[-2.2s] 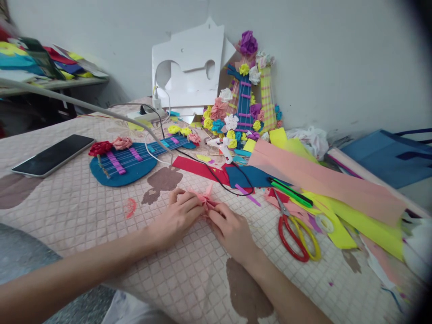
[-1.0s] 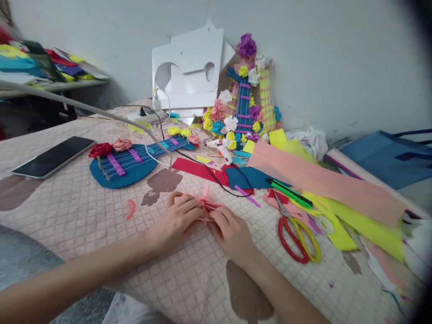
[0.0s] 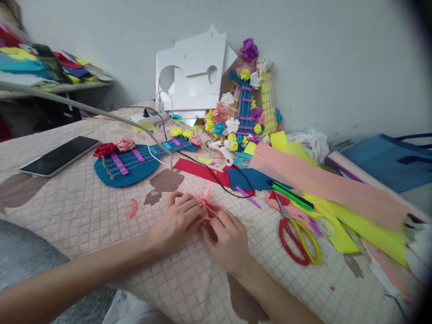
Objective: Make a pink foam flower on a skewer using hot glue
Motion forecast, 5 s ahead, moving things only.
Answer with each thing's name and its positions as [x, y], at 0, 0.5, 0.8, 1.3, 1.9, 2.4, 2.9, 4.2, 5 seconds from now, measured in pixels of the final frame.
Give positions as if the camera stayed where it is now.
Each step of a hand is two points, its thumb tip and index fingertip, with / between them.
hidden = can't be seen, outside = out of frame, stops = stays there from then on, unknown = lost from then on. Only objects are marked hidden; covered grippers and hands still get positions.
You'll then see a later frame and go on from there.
right hand: [205, 224]/[209, 231] [207, 226]/[207, 232] [208, 225]/[207, 230] [209, 222]/[208, 222] [210, 223]/[206, 223] [209, 223]/[205, 227] [210, 223]/[206, 223] [211, 220]/[208, 220] [212, 221]/[210, 221]

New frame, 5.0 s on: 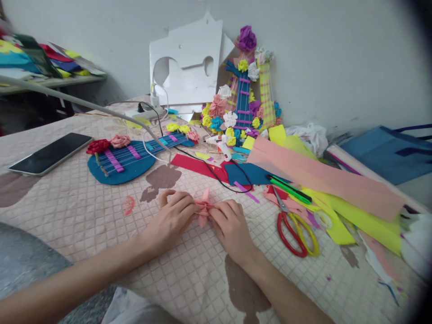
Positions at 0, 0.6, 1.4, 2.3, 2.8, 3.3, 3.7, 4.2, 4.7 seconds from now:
wooden skewer: [247, 219] [248, 217] [213, 216] hidden hidden hidden [249, 220] [217, 215] [237, 222]
right hand: [210, 216]/[208, 216] [207, 221]/[210, 226] [210, 220]/[211, 221] [212, 215]/[211, 217] [213, 215]/[212, 217] [211, 215]/[211, 217] [213, 215]/[211, 215] [214, 216]/[214, 218] [208, 226]/[207, 234]

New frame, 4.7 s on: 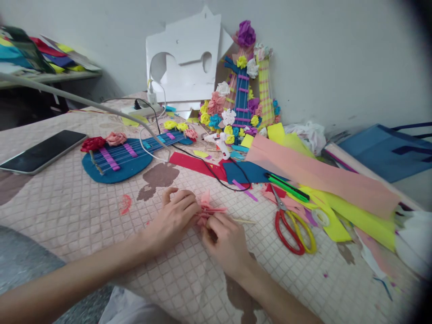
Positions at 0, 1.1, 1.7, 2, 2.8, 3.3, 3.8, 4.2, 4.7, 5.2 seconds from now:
pink foam flower: [205, 211] [205, 213] [206, 211] [205, 211] [196, 208] [198, 209] [198, 208] stops
wooden skewer: [235, 221] [229, 218] [278, 203] [259, 190] [256, 190] stops
white hot glue gun: [217, 141] [217, 141] [217, 141] [217, 141] [215, 138] [240, 167] [233, 219] [227, 214] stops
left hand: [199, 213]/[199, 218] [201, 215]/[200, 218] [200, 214]/[201, 218] [197, 215]/[201, 219] [190, 211]/[192, 215] [186, 210]/[195, 216] [189, 212]/[197, 217] stops
right hand: [206, 225]/[205, 233] [235, 221]/[233, 219] [276, 219]/[275, 223] [267, 205]/[267, 207] [216, 150]/[219, 148] [248, 187]/[248, 181] [248, 243]/[235, 229] [239, 234]/[242, 235] [238, 234]/[242, 234] [241, 234]/[245, 234]

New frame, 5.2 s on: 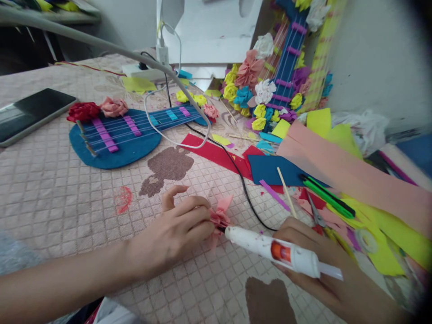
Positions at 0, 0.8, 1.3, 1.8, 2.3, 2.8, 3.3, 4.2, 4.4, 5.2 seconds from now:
pink foam flower: [219, 218] [221, 219] [226, 220] [223, 217] [223, 217] [215, 208] [215, 208] [217, 206] [215, 207] [260, 184]
white hot glue gun: [275, 250] [307, 260] [312, 256] [298, 234] [294, 180] [246, 126] stops
left hand: [215, 232]/[219, 233] [208, 221]/[220, 224] [220, 224]/[222, 227] [214, 217]/[217, 216] [213, 214]/[218, 215] [210, 210]/[214, 208] [208, 211]/[213, 208] [207, 208]/[212, 207] [208, 209]/[212, 207] [251, 183]/[256, 179]
right hand: [277, 262]/[284, 265] [295, 271]/[290, 261] [299, 266]/[309, 269] [294, 249]/[288, 238] [292, 199]/[285, 192] [246, 133]/[248, 133] [263, 141]/[267, 131] [221, 212]/[221, 187] [235, 206]/[239, 184] [243, 249]/[240, 250]

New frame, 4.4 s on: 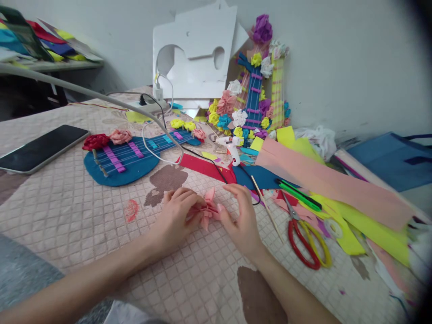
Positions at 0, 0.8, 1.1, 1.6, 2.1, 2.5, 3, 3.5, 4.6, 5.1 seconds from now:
pink foam flower: [208, 209] [240, 187] [236, 185] [241, 187] [249, 190] [250, 191] [243, 187] [242, 204] [231, 222] [232, 222]
left hand: [202, 211]/[205, 209] [233, 187]/[237, 184] [228, 186]/[231, 183] [232, 189]/[233, 184] [236, 194]/[241, 192] [237, 193]/[243, 190] [233, 189]/[238, 185] [235, 204]/[234, 199] [224, 226]/[234, 220] [224, 223]/[236, 218]
right hand: [223, 205]/[223, 188] [233, 242]/[230, 243] [232, 246]/[228, 245] [229, 247]/[226, 244] [229, 248]/[227, 245] [231, 245]/[227, 244] [231, 247]/[229, 245] [262, 226]/[259, 212] [240, 231]/[235, 221] [240, 231]/[235, 222]

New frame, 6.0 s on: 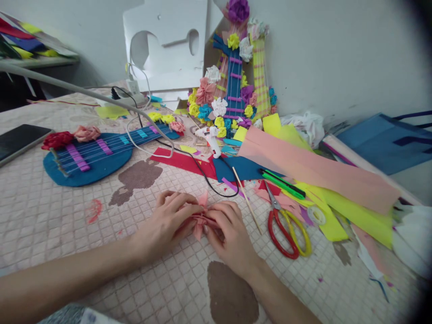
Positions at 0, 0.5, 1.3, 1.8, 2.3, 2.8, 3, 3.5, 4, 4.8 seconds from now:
right hand: [209, 226]/[203, 218] [209, 226]/[204, 216] [215, 220]/[209, 213] [207, 215]/[203, 218] [210, 211]/[206, 217] [308, 177]/[313, 177] [277, 190]/[267, 193] [214, 223]/[205, 215] [213, 222]/[202, 213] [211, 225]/[205, 225]

